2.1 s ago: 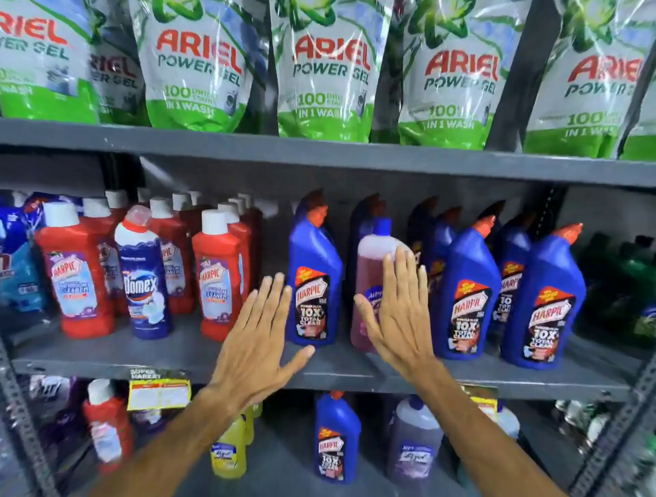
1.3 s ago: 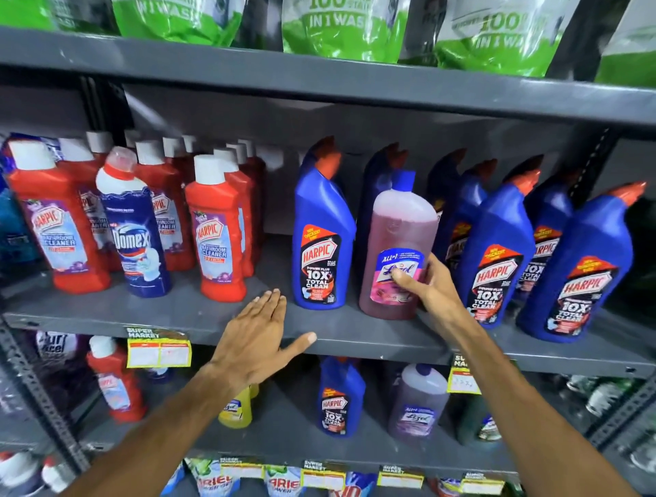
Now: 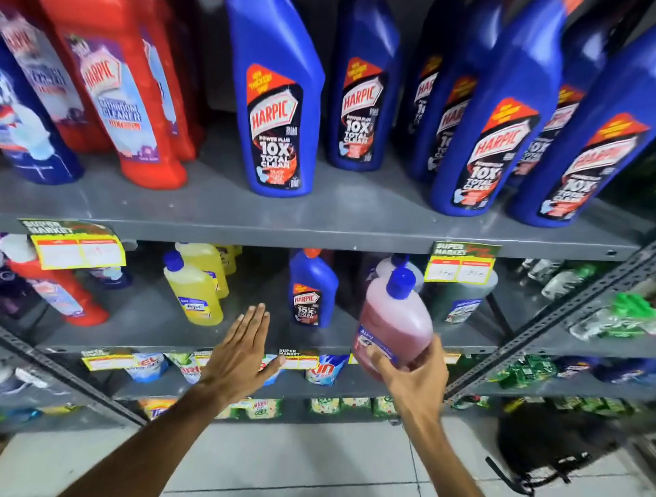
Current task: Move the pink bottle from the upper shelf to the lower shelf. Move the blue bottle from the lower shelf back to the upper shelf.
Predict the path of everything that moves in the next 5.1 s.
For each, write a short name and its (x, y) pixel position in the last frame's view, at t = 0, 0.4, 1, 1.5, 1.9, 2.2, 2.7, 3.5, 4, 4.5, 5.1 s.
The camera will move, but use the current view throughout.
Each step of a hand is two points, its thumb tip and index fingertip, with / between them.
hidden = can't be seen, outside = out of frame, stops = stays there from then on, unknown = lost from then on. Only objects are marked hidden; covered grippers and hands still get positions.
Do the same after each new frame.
pink Lizol bottle with blue cap: (393, 323) (364, 305) (355, 297) stops
blue Harpic bottle with orange cap: (312, 289) (312, 289) (312, 289) (312, 289) (306, 290) (304, 301) (346, 260) (374, 111) (372, 119) stops
left hand: (283, 355)/(262, 315) (288, 344)/(265, 315) (286, 347)/(263, 318) (287, 343)/(265, 317) (285, 347)/(265, 318) (286, 353)/(267, 314) (282, 307)/(251, 225) (273, 228)/(227, 169) stops
right hand: (370, 353)/(405, 329) (344, 325)/(372, 319) (334, 314)/(366, 305) (306, 279)/(323, 254) (301, 283)/(313, 264) (297, 304)/(312, 286) (323, 251)/(354, 192) (364, 60)/(387, 33) (365, 102)/(397, 53) (359, 194)/(377, 154) (358, 192)/(380, 154)

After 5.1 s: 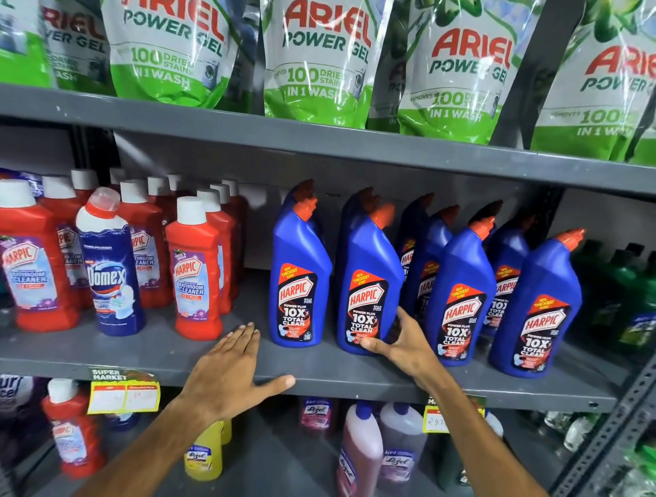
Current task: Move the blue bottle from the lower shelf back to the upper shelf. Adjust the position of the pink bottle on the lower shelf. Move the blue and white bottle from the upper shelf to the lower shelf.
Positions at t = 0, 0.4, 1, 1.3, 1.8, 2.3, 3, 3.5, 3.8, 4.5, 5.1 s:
pink Lizol bottle with blue cap: (360, 450) (360, 450) (360, 450) (360, 450) (335, 438) (318, 430) (323, 430) (326, 438) stops
blue Harpic bottle with orange cap: (370, 285) (369, 284) (368, 298) stops
blue and white Domex bottle: (111, 266) (111, 266) (111, 266) (111, 266) (111, 266) (111, 266) (111, 266) (111, 266) (111, 266) (111, 266) (136, 264)
left hand: (290, 377)/(255, 323) (290, 377)/(255, 323) outside/(256, 452) outside/(255, 473) outside/(264, 464) outside/(264, 464) outside/(265, 463) outside/(262, 469) outside/(210, 492) (13, 385)/outside (36, 366)/(9, 334)
right hand: (358, 345)/(375, 312) (359, 346)/(378, 313) (373, 478)/(390, 452) (345, 492)/(375, 464) (326, 482)/(348, 460) (311, 482)/(326, 453) (316, 486)/(329, 456) (321, 489)/(346, 450) outside/(271, 494) (99, 311)/(145, 279) (98, 296)/(135, 279)

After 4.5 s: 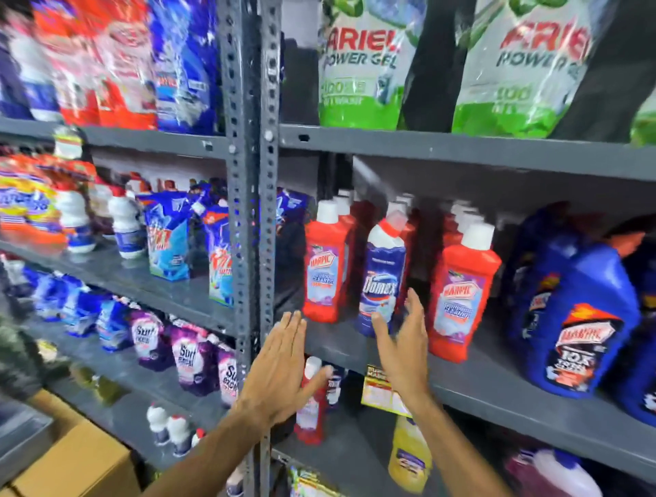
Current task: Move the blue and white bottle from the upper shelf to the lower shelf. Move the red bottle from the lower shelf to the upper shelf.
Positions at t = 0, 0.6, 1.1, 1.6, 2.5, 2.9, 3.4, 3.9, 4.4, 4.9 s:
blue and white Domex bottle: (382, 275) (382, 275) (372, 287) (326, 348) (356, 416) (351, 409) (356, 396) (355, 404) stops
red Harpic bottle with white cap: (311, 407) (311, 407) (311, 407) (311, 407) (311, 407) (311, 407) (311, 407) (311, 407) (310, 405) (317, 391)
left hand: (329, 367)/(300, 322) (333, 353)/(303, 319) (330, 376)/(302, 332) (306, 440)/(280, 392) (321, 475)/(296, 442) (321, 475)/(296, 441) (320, 475)/(296, 442) (320, 475)/(297, 442) (317, 477)/(290, 438) (303, 449)/(280, 392)
right hand: (377, 316)/(407, 293) (370, 302)/(389, 290) (360, 316)/(378, 297) (316, 388)/(331, 362) (348, 440)/(362, 425) (343, 434)/(357, 417) (349, 418)/(365, 404) (306, 428)/(326, 410) (302, 424)/(313, 404) (303, 414)/(316, 390)

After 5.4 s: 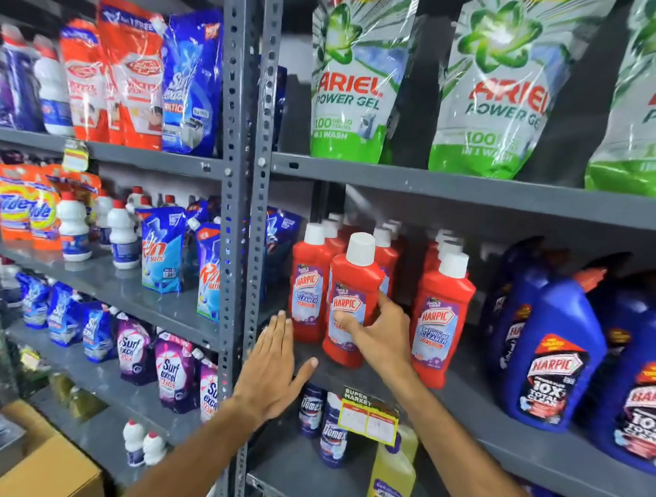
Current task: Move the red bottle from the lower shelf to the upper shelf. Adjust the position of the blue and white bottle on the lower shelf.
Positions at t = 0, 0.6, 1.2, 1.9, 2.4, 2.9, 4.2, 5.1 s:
blue and white Domex bottle: (334, 432) (334, 432) (334, 432) (334, 432) (334, 432) (334, 432) (301, 416) (301, 416)
red Harpic bottle with white cap: (352, 302) (358, 299) (360, 299) (360, 299) (360, 297) (377, 302) stops
left hand: (314, 358)/(286, 317) (316, 362)/(284, 331) (316, 362)/(284, 333) (317, 361)/(285, 332) (315, 360)/(283, 330) (291, 469)/(274, 426) (297, 484)/(272, 446) (298, 484)/(273, 446)
right hand: (336, 318)/(352, 301) (341, 308)/(361, 292) (346, 352)/(361, 328) (348, 351)/(364, 327) (348, 354)/(369, 325) (328, 464)/(322, 461) (289, 457)/(303, 436) (288, 459)/(303, 440)

